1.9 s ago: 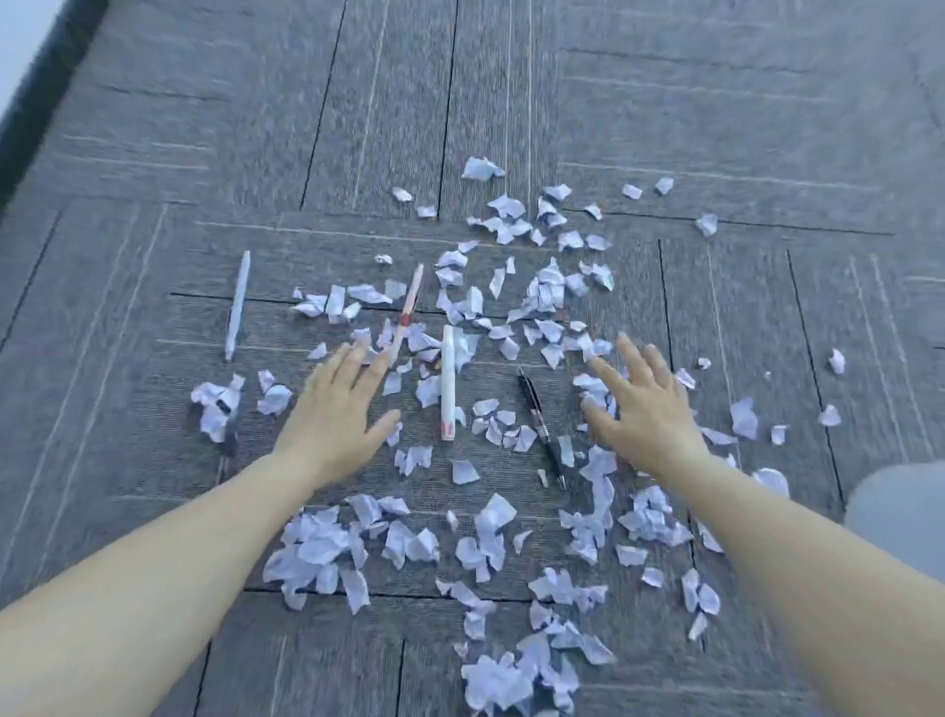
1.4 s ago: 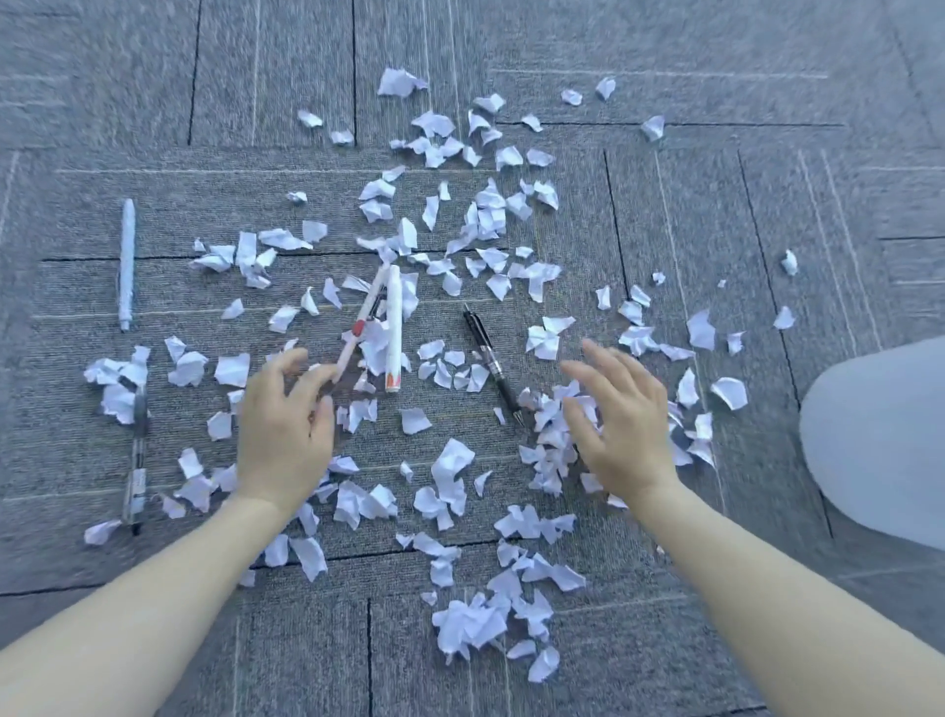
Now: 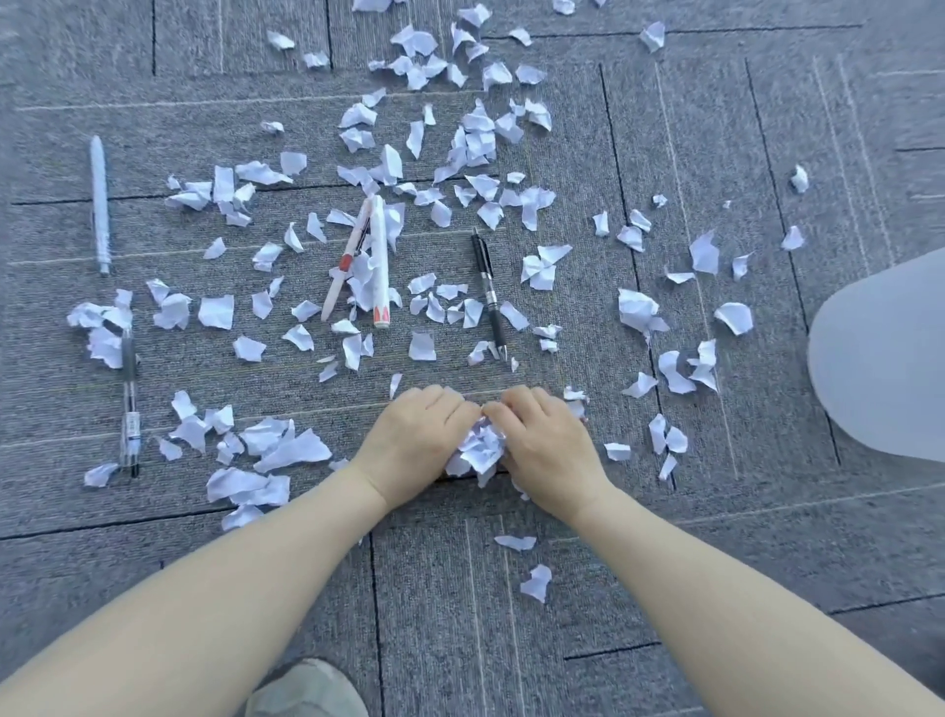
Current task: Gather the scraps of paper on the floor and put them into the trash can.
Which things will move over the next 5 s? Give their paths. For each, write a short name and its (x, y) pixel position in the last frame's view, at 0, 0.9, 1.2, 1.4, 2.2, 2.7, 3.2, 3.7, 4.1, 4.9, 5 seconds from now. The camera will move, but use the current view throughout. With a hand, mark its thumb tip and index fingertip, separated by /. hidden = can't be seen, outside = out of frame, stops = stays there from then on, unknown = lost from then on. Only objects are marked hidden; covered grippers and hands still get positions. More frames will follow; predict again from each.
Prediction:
bunch of white paper scraps: (478, 448) outside outside outside hidden hidden hidden hidden hidden hidden hidden
bunch of white paper scraps: (450, 103) (450, 103) (450, 103) (450, 103) (450, 103) (450, 103) (470, 121) (471, 137) (490, 150) stops
left hand: (453, 411)/(460, 418) outside outside outside (522, 198)/(496, 171) (458, 113)/(424, 62) (435, 74)/(396, 19) (436, 71)/(397, 35) (425, 78)/(387, 28) stops
right hand: (511, 435)/(495, 409) outside outside outside (602, 307)/(613, 263) (515, 246)/(516, 203) (491, 83)/(509, 28) (453, 26)/outside (505, 61)/(500, 56) (597, 55)/(608, 43) (527, 88)/(515, 74)

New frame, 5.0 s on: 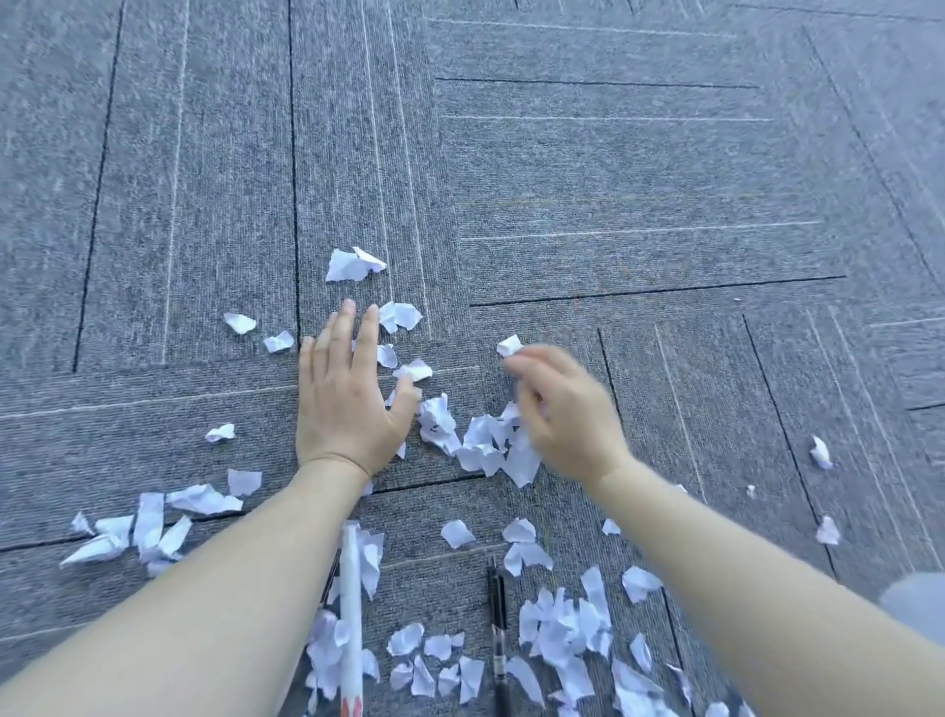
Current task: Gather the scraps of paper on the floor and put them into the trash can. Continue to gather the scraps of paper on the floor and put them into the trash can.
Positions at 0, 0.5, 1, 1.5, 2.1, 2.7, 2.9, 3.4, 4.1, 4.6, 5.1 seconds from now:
bunch of white paper scraps: (483, 438) (470, 431) (467, 431) (520, 468) (527, 607) (549, 661) (674, 684) hidden outside hidden hidden
left hand: (405, 372)/(369, 309) (378, 379)/(355, 320) (398, 372)/(375, 305) (512, 486)/(505, 424) (444, 687)/(415, 571) (437, 646)/(417, 674) (480, 658)/outside unknown
right hand: (525, 381)/(509, 357) (385, 321)/(343, 291) (432, 375)/(431, 328) (508, 494)/(506, 425) (515, 671)/(517, 574) (578, 692)/(564, 688) (678, 689)/outside unknown

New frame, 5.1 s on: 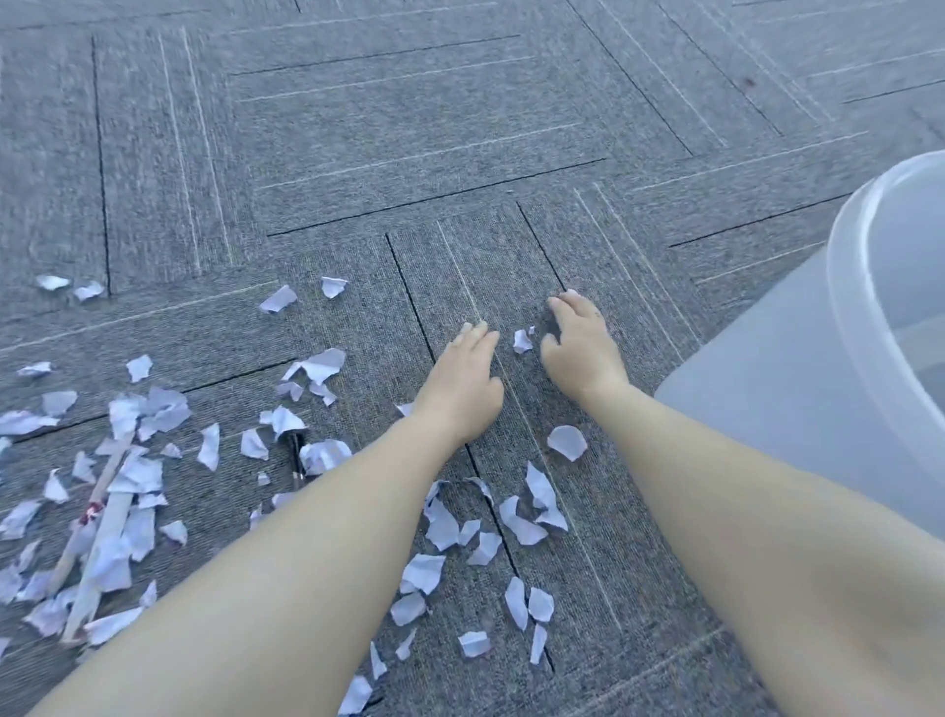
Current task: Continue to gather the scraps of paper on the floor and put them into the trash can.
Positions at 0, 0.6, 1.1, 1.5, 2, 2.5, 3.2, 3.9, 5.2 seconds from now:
bunch of white paper scraps: (487, 525) (487, 525) (484, 501) (482, 543) (473, 561) (460, 633) (405, 496) (605, 274) hidden
left hand: (492, 371)/(492, 320) (456, 408)/(468, 362) (462, 513)/(472, 453) outside/(431, 623) (451, 670)/(427, 554) (453, 712)/(429, 618) (354, 485)/(357, 468) (530, 233)/(514, 307) (166, 509)/(188, 474)
right hand: (552, 331)/(556, 295) (498, 398)/(488, 354) (486, 475)/(473, 436) (521, 506)/(531, 445) (477, 588)/(483, 508) outside/(437, 618) (391, 532)/(384, 475) (602, 290)/(614, 335) (320, 483)/(303, 433)

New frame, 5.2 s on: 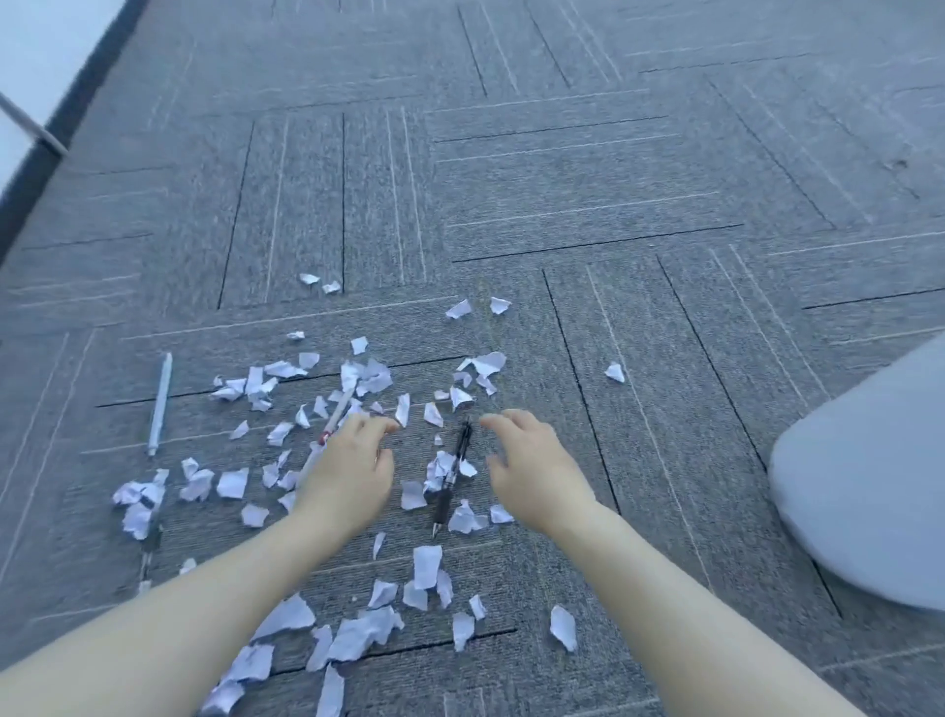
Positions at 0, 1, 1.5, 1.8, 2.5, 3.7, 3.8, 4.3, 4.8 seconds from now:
bunch of white paper scraps: hidden (329, 587) (329, 587) (329, 587) (329, 587) (329, 587) (329, 587) (316, 572) (319, 617)
pink pen: (332, 423) (332, 423) (332, 423) (332, 423) (295, 442) (277, 448) (271, 454) stops
thick white marker: (313, 464) (313, 464) (313, 464) (297, 465) (281, 491) stops
left hand: (386, 443)/(397, 424) (271, 472)/(293, 438) (296, 508)/(318, 470) (239, 499)/(258, 474) (248, 488)/(240, 477) (220, 478)/(227, 481) (213, 484)/(221, 470) (235, 540)/(236, 511) (288, 669)/(250, 582)
right hand: (496, 445)/(483, 408) (358, 410)/(351, 389) (320, 434)/(302, 402) (326, 446)/(291, 421) (300, 413)/(300, 400) (357, 411)/(347, 410) (349, 411)/(341, 395) (301, 509)/(307, 464) (297, 684)/(301, 560)

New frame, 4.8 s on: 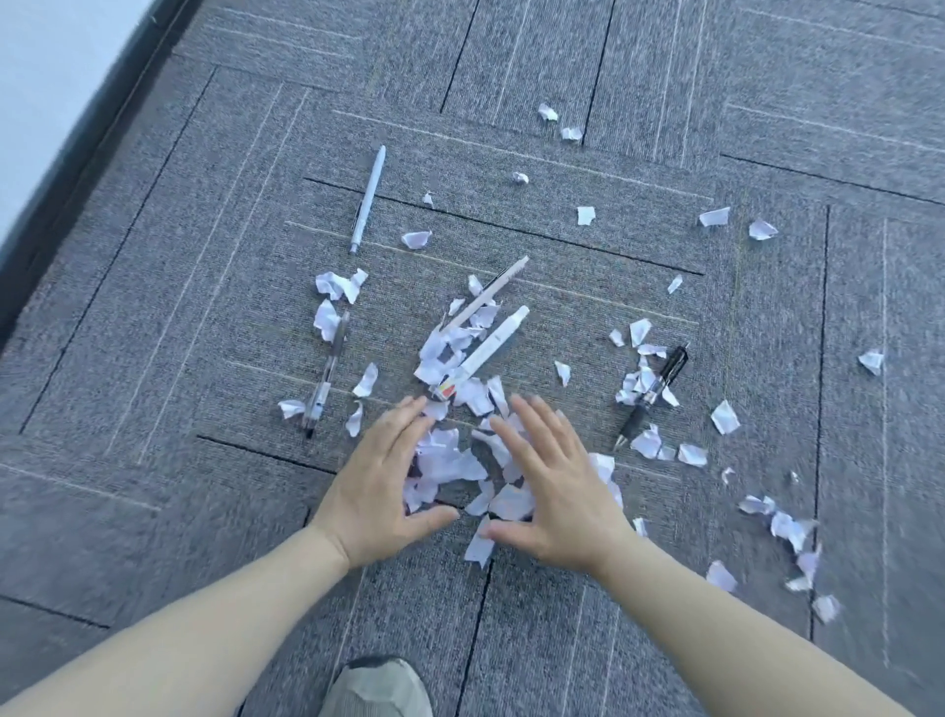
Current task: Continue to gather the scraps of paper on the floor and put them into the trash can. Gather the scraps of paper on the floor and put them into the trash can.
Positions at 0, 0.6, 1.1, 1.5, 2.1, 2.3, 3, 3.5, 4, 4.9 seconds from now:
bunch of white paper scraps: (470, 466) (454, 392) (479, 380) outside outside outside hidden hidden hidden hidden
pink pen: (483, 297) (483, 297) (483, 297) (483, 297) (483, 297) (483, 297) (483, 297) (483, 297) (473, 301) (479, 197)
thick white marker: (481, 353) (481, 353) (481, 353) (481, 353) (481, 353) (481, 353) (481, 353) (495, 328) (365, 216) (376, 208)
left hand: (462, 505)/(434, 412) (467, 395)/(436, 328) (441, 366)/(418, 378) outside/(936, 291) outside outside (490, 385)/(492, 381) (484, 325)/(475, 311) (363, 229)/(347, 244) (355, 284)/(344, 262)
right hand: (475, 523)/(492, 415) (476, 416)/(475, 387) (522, 375)/(531, 396) outside outside outside (601, 418)/(582, 406) (548, 350)/(533, 330) (520, 297)/(526, 294) (408, 247)/(398, 228)

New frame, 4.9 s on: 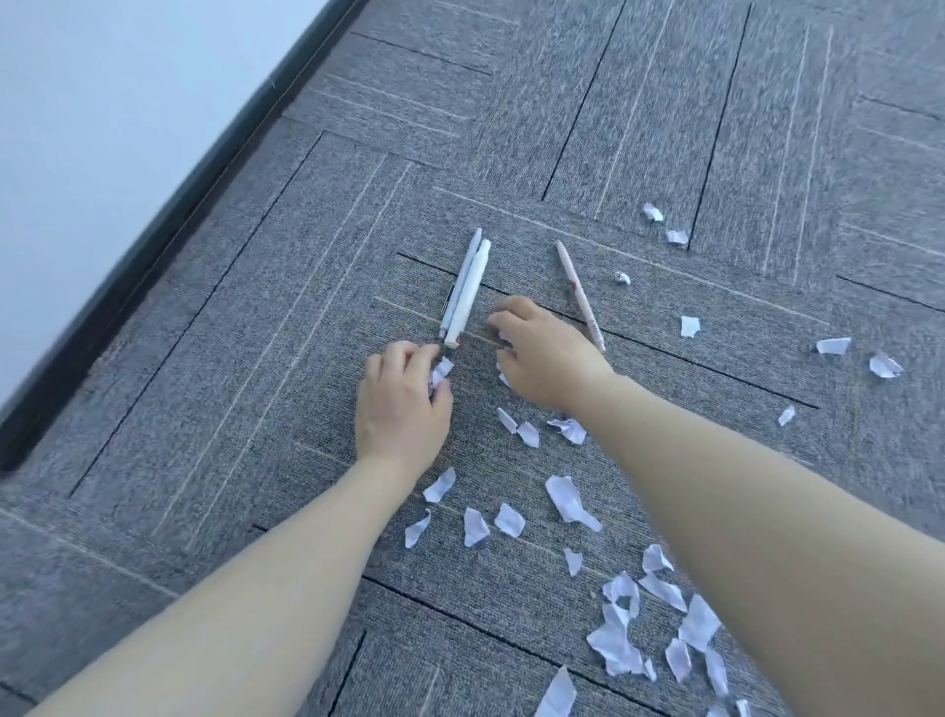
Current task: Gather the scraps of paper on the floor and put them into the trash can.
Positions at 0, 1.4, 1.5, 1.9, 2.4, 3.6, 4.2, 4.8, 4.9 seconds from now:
bunch of white paper scraps: (539, 466) (495, 505) (503, 499) (494, 513) (527, 539) (596, 534) hidden hidden hidden
left hand: (442, 374)/(430, 348) (391, 451)/(376, 447) (398, 452)/(383, 418) (375, 446)/(355, 466) (506, 541)/(483, 469) (612, 550)/(575, 546) unknown
right hand: (503, 342)/(491, 317) (489, 567)/(487, 491) (494, 526)/(502, 452) (495, 574)/(486, 516) (593, 570)/(595, 500) (628, 558)/(634, 556) unknown

